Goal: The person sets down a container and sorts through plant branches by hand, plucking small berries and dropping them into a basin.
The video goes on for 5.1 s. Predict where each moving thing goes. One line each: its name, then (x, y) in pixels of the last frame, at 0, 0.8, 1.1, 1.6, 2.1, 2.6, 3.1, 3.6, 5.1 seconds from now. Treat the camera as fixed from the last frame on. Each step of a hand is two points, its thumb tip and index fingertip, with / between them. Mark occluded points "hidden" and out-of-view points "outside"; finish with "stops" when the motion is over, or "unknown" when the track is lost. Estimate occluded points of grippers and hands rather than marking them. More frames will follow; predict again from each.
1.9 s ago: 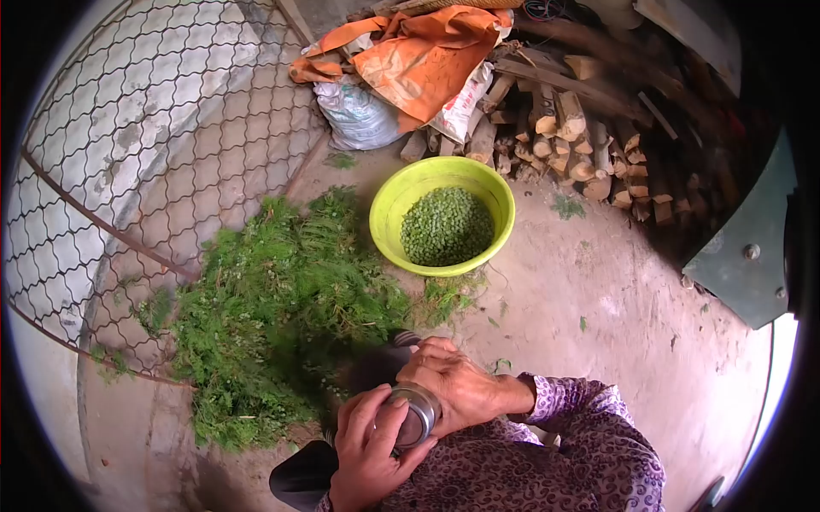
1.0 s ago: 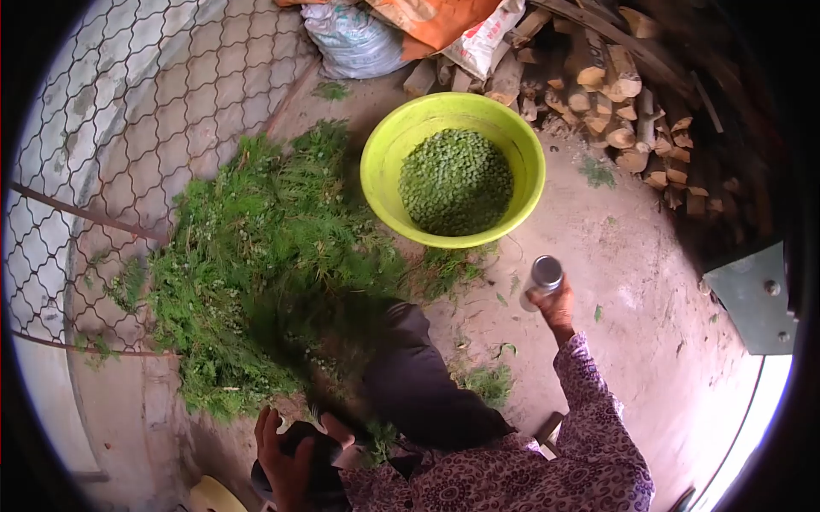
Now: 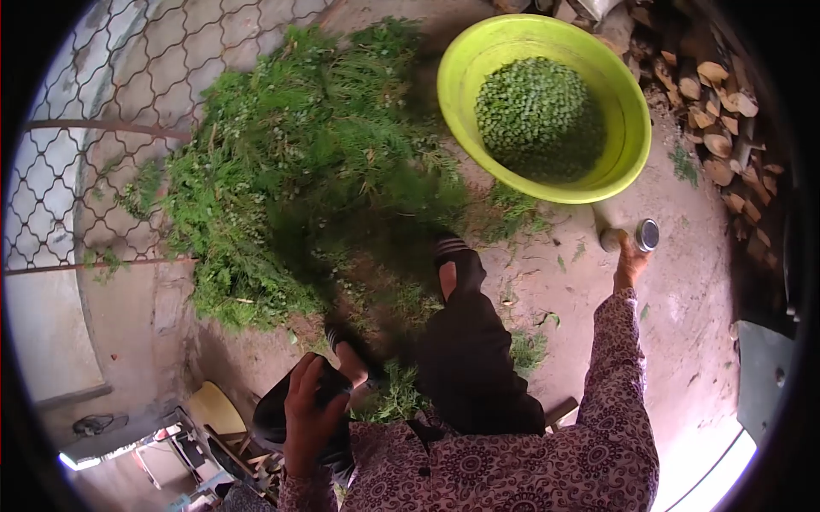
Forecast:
left hand: (344, 398)/(320, 363) (294, 389)/(273, 355) (263, 366)/(248, 342) (345, 297)/(345, 286) (350, 292)/(350, 291) (354, 293)/(354, 291) (353, 290)/(351, 290) (352, 291)/(352, 288) (357, 289)/(352, 281)
right hand: (622, 232)/(642, 231) (525, 278)/(524, 278) (388, 242)/(401, 240) (351, 289)/(358, 279) (356, 291)/(363, 285) (363, 289)/(372, 283) (358, 277)/(368, 267) (349, 286)/(351, 278) (360, 273)/(363, 280)

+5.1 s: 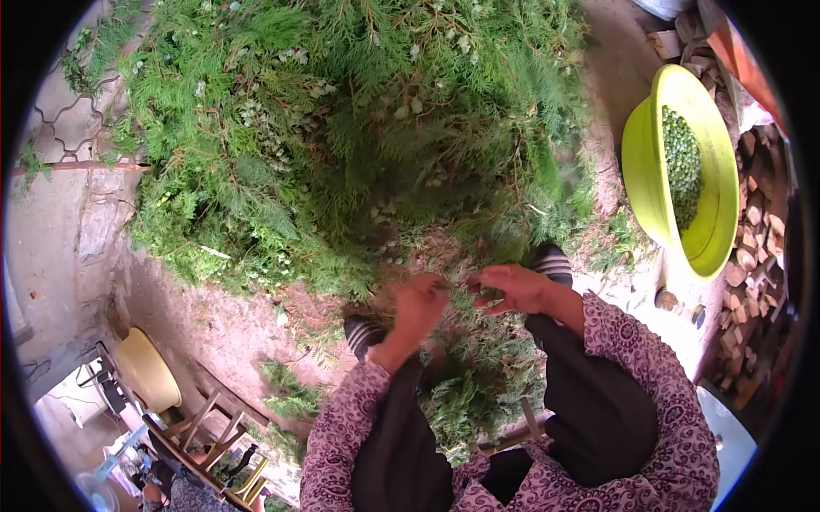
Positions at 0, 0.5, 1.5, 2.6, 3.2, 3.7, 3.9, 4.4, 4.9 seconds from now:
handful of green berries: (487, 294) (493, 309) (496, 306) (500, 305) (495, 304) (494, 301) (493, 299) (496, 313) (497, 314)
left hand: (446, 292)/(443, 280) (413, 289)/(405, 277) (403, 269)/(394, 258) (386, 252)/(389, 243) (388, 267)/(381, 253) (413, 278)/(409, 268) (488, 318)/(487, 303) (378, 289)/(372, 282) (399, 297)/(392, 285)
right hand: (481, 282)/(474, 289) (475, 299)/(477, 306) (480, 292)/(477, 299) (483, 291)/(479, 300) (481, 289)/(477, 298) (480, 285)/(473, 293) (474, 276)/(464, 286) (479, 303)/(478, 311) (483, 299)/(478, 307)

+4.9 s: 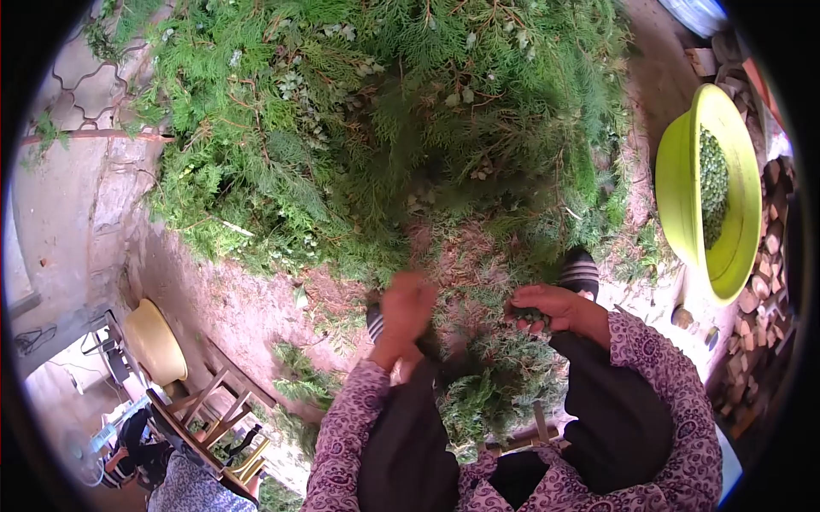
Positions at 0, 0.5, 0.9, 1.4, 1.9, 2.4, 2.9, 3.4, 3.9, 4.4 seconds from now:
handful of green berries: (527, 315) (526, 315) (528, 314) (512, 319) (517, 328) (521, 337) (530, 330) (530, 330) (526, 318) (527, 323)
left hand: (429, 289)/(423, 276) (380, 292)/(373, 284) (437, 317)/(433, 309) (498, 326)/(496, 311) (498, 313)/(502, 302) (418, 293)/(412, 279) (385, 248)/(373, 231) (357, 234)/(353, 227) (506, 320)/(509, 306) (370, 270)/(355, 255)
right hand: (514, 298)/(508, 306) (512, 301)/(508, 307) (513, 300)/(507, 306) (491, 303)/(489, 311) (490, 341)/(488, 343) (501, 332)/(500, 338) (507, 324)/(506, 328) (509, 323)/(507, 326) (505, 292)/(499, 306) (509, 310)/(507, 320)

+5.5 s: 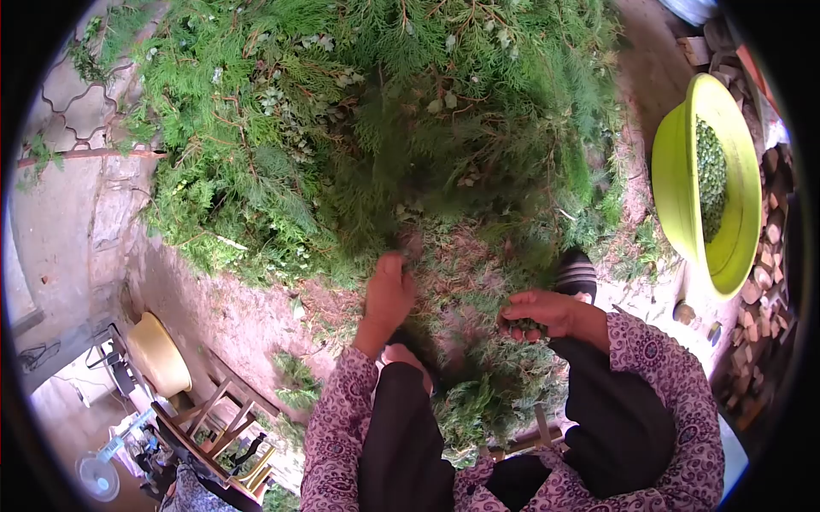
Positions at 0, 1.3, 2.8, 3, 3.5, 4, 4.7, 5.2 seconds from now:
handful of green berries: (524, 326) (513, 318) (506, 326) (509, 329) (524, 340) (524, 318) (539, 313) hidden
left hand: (407, 272)/(404, 260) (483, 321)/(483, 321) (482, 300)/(485, 301) (480, 303)/(481, 307) (416, 276)/(408, 274) (461, 272)/(456, 257) (516, 320)/(511, 292) (493, 337)/(487, 320)
right hand: (505, 312)/(505, 322) (494, 309)/(492, 308) (488, 310)/(485, 326) (495, 320)/(492, 330) (506, 336)/(498, 347) (506, 304)/(499, 312) (526, 302)/(518, 301) (719, 196)/(725, 187)

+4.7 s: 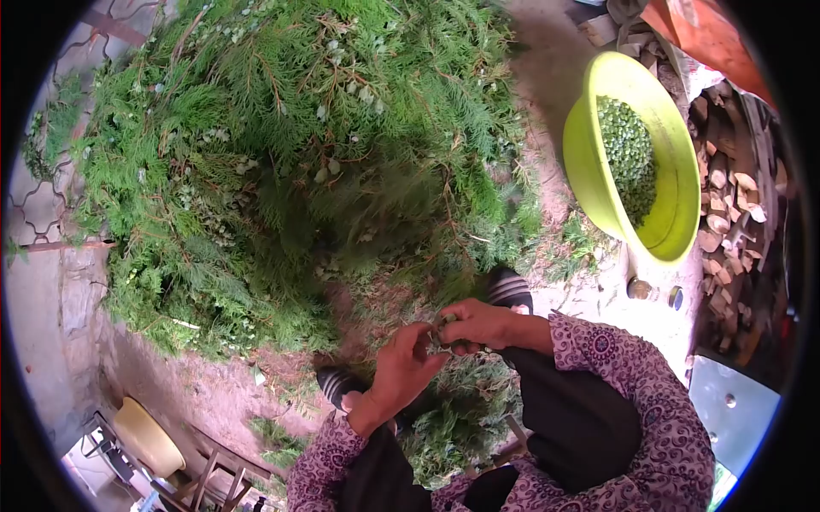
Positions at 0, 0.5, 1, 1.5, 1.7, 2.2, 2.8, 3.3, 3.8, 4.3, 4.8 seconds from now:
small cypress sprig: hidden hidden hidden (513, 192) (519, 224) outside outside outside outside outside outside
left hand: (440, 352)/(427, 328) (427, 370)/(418, 356) (434, 373)/(427, 358) (390, 422)/(381, 405) outside/(349, 502) unknown
right hand: (442, 335)/(438, 334) (638, 171)/(643, 160) (525, 194)/(539, 183) (525, 210)/(531, 201) (533, 236)/(527, 227) outside outside unknown

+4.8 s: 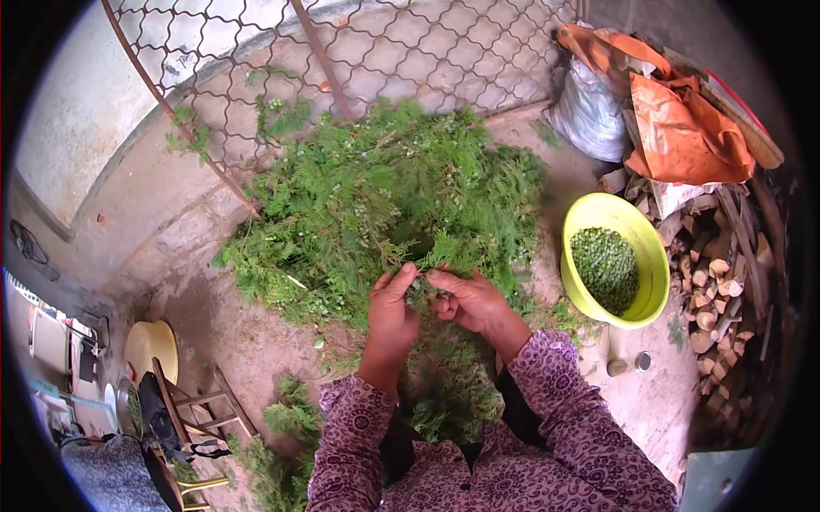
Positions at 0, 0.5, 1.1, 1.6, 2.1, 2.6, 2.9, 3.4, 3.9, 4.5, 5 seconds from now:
small cypress sprig: (422, 266) (410, 259) (418, 260) (410, 260) (414, 260) (404, 261) (409, 259) (409, 267) (400, 265) (404, 266) hidden
handful of green berries: hidden (435, 337) hidden hidden hidden (446, 286) (432, 297) (436, 294) (439, 299) (432, 303) (456, 280)
left hand: (405, 266)/(402, 267) (380, 257)/(385, 262) (407, 264)/(418, 264) (409, 269)/(423, 269) (412, 272)/(416, 269) (386, 265)/(398, 258) (396, 267)/(409, 263) (397, 274)/(400, 275) (385, 269)/(390, 272) (405, 278)/(402, 276) (234, 297)/(253, 271)
right hand: (433, 272)/(436, 277) (429, 323)/(423, 333) (433, 278)/(431, 283) (425, 268)/(424, 273) (428, 269)/(427, 277) (440, 263)/(434, 271) (422, 275)/(422, 281) (426, 276)/(428, 277) (429, 285)/(425, 283) (421, 285)/(422, 283) (452, 264)/(447, 264)

